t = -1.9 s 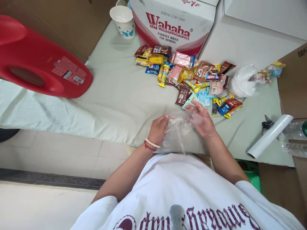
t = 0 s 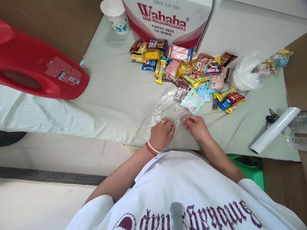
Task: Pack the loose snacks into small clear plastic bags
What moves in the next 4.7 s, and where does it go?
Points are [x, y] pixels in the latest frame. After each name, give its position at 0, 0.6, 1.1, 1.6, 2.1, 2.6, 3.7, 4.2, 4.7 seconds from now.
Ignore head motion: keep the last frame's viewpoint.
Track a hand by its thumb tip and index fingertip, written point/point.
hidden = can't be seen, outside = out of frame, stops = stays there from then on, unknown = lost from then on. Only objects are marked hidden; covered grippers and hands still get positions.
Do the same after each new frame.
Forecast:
clear plastic bag: [167, 114] [165, 119] [163, 119] [157, 125] [191, 127] [203, 129] [159, 123] [162, 121] [164, 120]
left hand: [174, 128]/[174, 127] [142, 122]/[142, 123] [147, 142]/[148, 142] [138, 141]/[137, 142] [174, 118]/[168, 109] [190, 120]/[188, 121] unknown
right hand: [182, 119]/[183, 122] [185, 125]/[185, 127] [151, 137]/[144, 135] [167, 133]/[165, 135] [188, 141]/[185, 141] [212, 144]/[205, 144] [180, 107]/[182, 109] [178, 110]/[183, 114] [186, 128]/[187, 123]

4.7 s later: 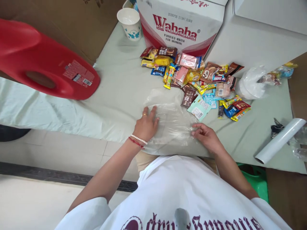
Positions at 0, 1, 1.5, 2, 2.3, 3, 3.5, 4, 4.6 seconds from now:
clear plastic bag: [170, 125] [170, 130] [170, 130] [170, 130] [170, 130] [170, 130] [170, 130] [170, 130] [168, 134]
reddish-brown snack packet: [208, 72] [210, 74] [204, 85] [225, 78] [168, 118] [167, 120] [167, 120] [163, 119] [159, 124]
light blue snack packet: hidden hidden hidden hidden [161, 102] [154, 99] [163, 86] [199, 102] [199, 102]
left hand: [157, 119]/[154, 107] [154, 128]/[150, 115] [155, 129]/[147, 114] [155, 128]/[147, 114] [154, 129]/[147, 115] [148, 132]/[144, 119] [147, 131]/[151, 120] [146, 133]/[148, 122] [143, 148]/[148, 146]
right hand: [193, 134]/[194, 129] [212, 78]/[214, 82] [206, 89]/[211, 82] [223, 86]/[226, 73] [173, 127]/[165, 124] [162, 98]/[160, 94] [164, 89]/[165, 90] [164, 124]/[160, 114] [191, 153]/[184, 151]

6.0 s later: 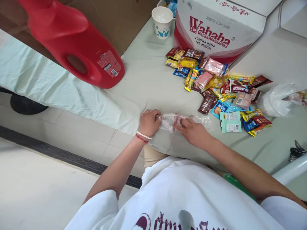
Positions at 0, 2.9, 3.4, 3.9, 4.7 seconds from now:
clear plastic bag: [181, 121] [305, 102] stops
reddish-brown snack packet: [179, 121] [305, 102] stops
white paper cup with teal print: [163, 22] [166, 17] [187, 109] [190, 122] [197, 127]
crumpled clear plastic bag: hidden hidden [190, 107] [236, 104] outside
left hand: [160, 117]/[161, 117] [173, 26]/[168, 30] [175, 121]/[186, 120] [184, 133]/[193, 132] [195, 138]/[204, 139]

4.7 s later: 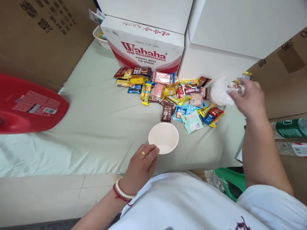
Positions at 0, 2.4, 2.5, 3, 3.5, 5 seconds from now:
white paper cup with teal print: [164, 138] [250, 74] [250, 74] [250, 74] [250, 74] hidden
white square plastic bowl: [102, 37] [89, 87] [111, 91] [208, 108] [286, 101] [244, 88]
bunch of pink, blue and yellow snack packets: [99, 24] [94, 85] [117, 86] [153, 86] stops
crumpled clear plastic bag: [236, 88] hidden hidden hidden hidden [240, 96]
left hand: [154, 154]/[162, 152] [96, 105]/[99, 105] [109, 112]/[109, 111] [186, 115]/[186, 118] [168, 138]/[169, 138] [140, 154]/[140, 152]

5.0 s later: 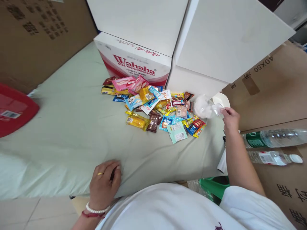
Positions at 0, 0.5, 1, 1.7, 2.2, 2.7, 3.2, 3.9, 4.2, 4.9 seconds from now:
crumpled clear plastic bag: [217, 111] [158, 151] [153, 150] [147, 152] [162, 144] [160, 143] [158, 157] [149, 157] [152, 152] [151, 147]
left hand: [118, 168]/[119, 165] [153, 154]/[154, 155] [146, 154]/[148, 154] [141, 153]/[140, 159] [149, 164]/[146, 169] [153, 149]/[153, 152] [122, 147]/[133, 146] [134, 145]/[133, 149] [141, 141]/[130, 132] [141, 146]/[136, 150]
right hand: [220, 110]/[221, 111] [157, 155]/[160, 152] [155, 155]/[157, 156] [152, 153]/[155, 152] [170, 140]/[173, 138] [165, 147]/[166, 145] [162, 142]/[168, 142] [153, 162]/[155, 144] [162, 143]/[163, 143] [161, 163]/[159, 161]

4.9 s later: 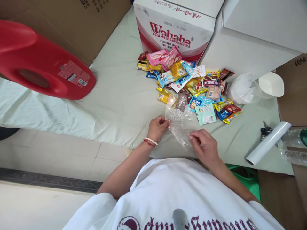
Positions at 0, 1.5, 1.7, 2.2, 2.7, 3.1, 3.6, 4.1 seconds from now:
crumpled clear plastic bag: [181, 123] [176, 127] [176, 128] [178, 131] [178, 132] [170, 129] [170, 124] [170, 126]
right hand: [191, 137]/[189, 135] [180, 133]/[178, 126] [182, 131]/[180, 126] [168, 121]/[166, 120] [164, 119]/[165, 118] [180, 116]/[181, 117] [193, 117]/[197, 118] [180, 134]/[175, 128]

